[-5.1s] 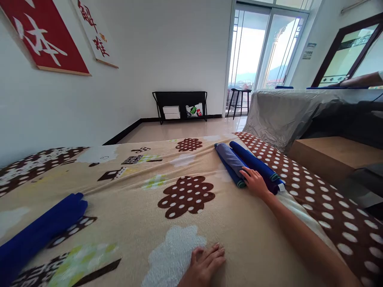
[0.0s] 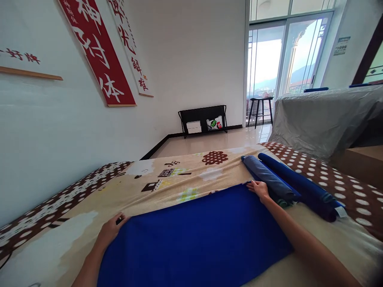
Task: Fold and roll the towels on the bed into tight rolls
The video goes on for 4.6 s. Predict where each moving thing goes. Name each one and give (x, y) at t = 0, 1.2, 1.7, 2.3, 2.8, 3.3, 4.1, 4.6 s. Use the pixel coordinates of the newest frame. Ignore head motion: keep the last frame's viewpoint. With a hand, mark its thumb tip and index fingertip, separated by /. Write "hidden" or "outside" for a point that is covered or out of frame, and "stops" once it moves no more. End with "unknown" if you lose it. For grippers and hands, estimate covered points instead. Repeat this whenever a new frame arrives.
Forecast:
blue towel: (194, 237) (197, 246) (195, 250) (197, 253) stops
left hand: (130, 215)/(124, 222) (105, 277)/(97, 261) unknown
right hand: (248, 179)/(247, 181) (264, 219)/(257, 205) (297, 239)/(307, 248) (283, 234)/(274, 220) (246, 239)/(239, 222) (213, 225)/(208, 212) (259, 213)/(254, 200) (293, 266)/(281, 240)

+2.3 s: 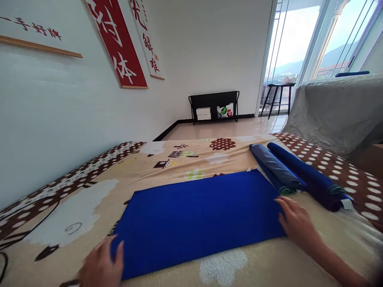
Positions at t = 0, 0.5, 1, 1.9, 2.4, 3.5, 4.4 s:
blue towel: (197, 218) (197, 218) (197, 218) (197, 218) (197, 218) (203, 215) (219, 177)
left hand: (126, 244)/(126, 233) (175, 233)/(176, 215) (198, 202)/(200, 189) (146, 223)/(147, 208) (126, 271)/(125, 244) (202, 178)/(199, 175) (141, 127)/(141, 123)
right hand: (280, 214)/(273, 202) (244, 214)/(239, 200) (215, 200)/(211, 189) (260, 196)/(257, 184) (284, 239)/(277, 218) (198, 258)/(198, 255) (315, 111)/(306, 109)

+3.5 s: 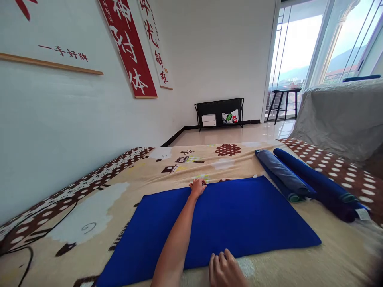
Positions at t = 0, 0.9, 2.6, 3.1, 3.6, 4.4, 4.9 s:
blue towel: (209, 221) (225, 180) (233, 235) (234, 235) (234, 238) (231, 227) (233, 227)
left hand: (208, 184)/(205, 180) (157, 136)/(157, 132) unknown
right hand: (204, 265)/(205, 262) (311, 120)/(303, 118) outside/(305, 286) (306, 284)/(301, 267) (302, 262)/(299, 258) (247, 181)/(248, 184) (239, 183)/(239, 180)

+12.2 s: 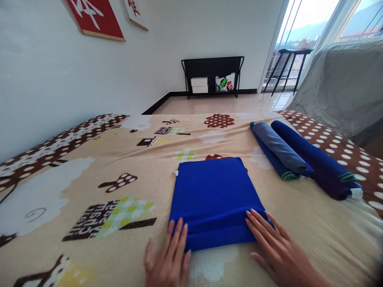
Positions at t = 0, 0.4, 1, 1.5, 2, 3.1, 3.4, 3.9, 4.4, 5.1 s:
blue towel: (215, 204) (214, 206) (215, 204) (214, 194) (215, 192) (215, 191) (215, 195) (215, 193) (214, 200) (215, 196)
left hand: (187, 253)/(193, 230) (178, 244)/(183, 222) (167, 245)/(179, 237) (206, 237)/(216, 222) (213, 234)/(221, 213) (207, 215)/(210, 195) (177, 214)/(182, 198) (170, 223)/(179, 215) (180, 227)/(191, 213) (206, 222)/(210, 203)
right hand: (253, 250)/(243, 225) (253, 244)/(246, 216) (271, 231)/(260, 226) (234, 232)/(222, 219) (230, 233)/(222, 210) (226, 212)/(221, 194) (253, 207)/(247, 190) (260, 212)/(253, 208) (253, 219)/(240, 210) (227, 223)/(223, 200)

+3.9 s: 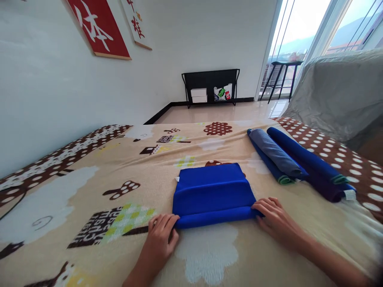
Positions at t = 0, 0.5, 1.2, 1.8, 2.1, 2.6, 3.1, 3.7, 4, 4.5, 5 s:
blue towel: (214, 197) (214, 204) (215, 200) (213, 202) (214, 204) (213, 194) (213, 191) (212, 191) (213, 191) (218, 229) (217, 230)
left hand: (171, 227)/(180, 220) (182, 231)/(192, 217) (206, 226)/(210, 207) (193, 218)/(195, 200) (173, 233)/(181, 217) (176, 211)/(184, 203) (190, 211)/(194, 194) (185, 209)/(190, 192) (179, 208)/(188, 196) (170, 258)/(184, 243) (180, 208)/(180, 208)
right hand: (258, 215)/(251, 212) (251, 222)/(239, 213) (226, 226)/(222, 204) (235, 213)/(230, 194) (261, 220)/(252, 205) (253, 200)/(247, 195) (237, 206)/(231, 187) (240, 204)/(233, 185) (247, 200)/(241, 192) (265, 242)/(256, 231) (249, 194)/(250, 197)

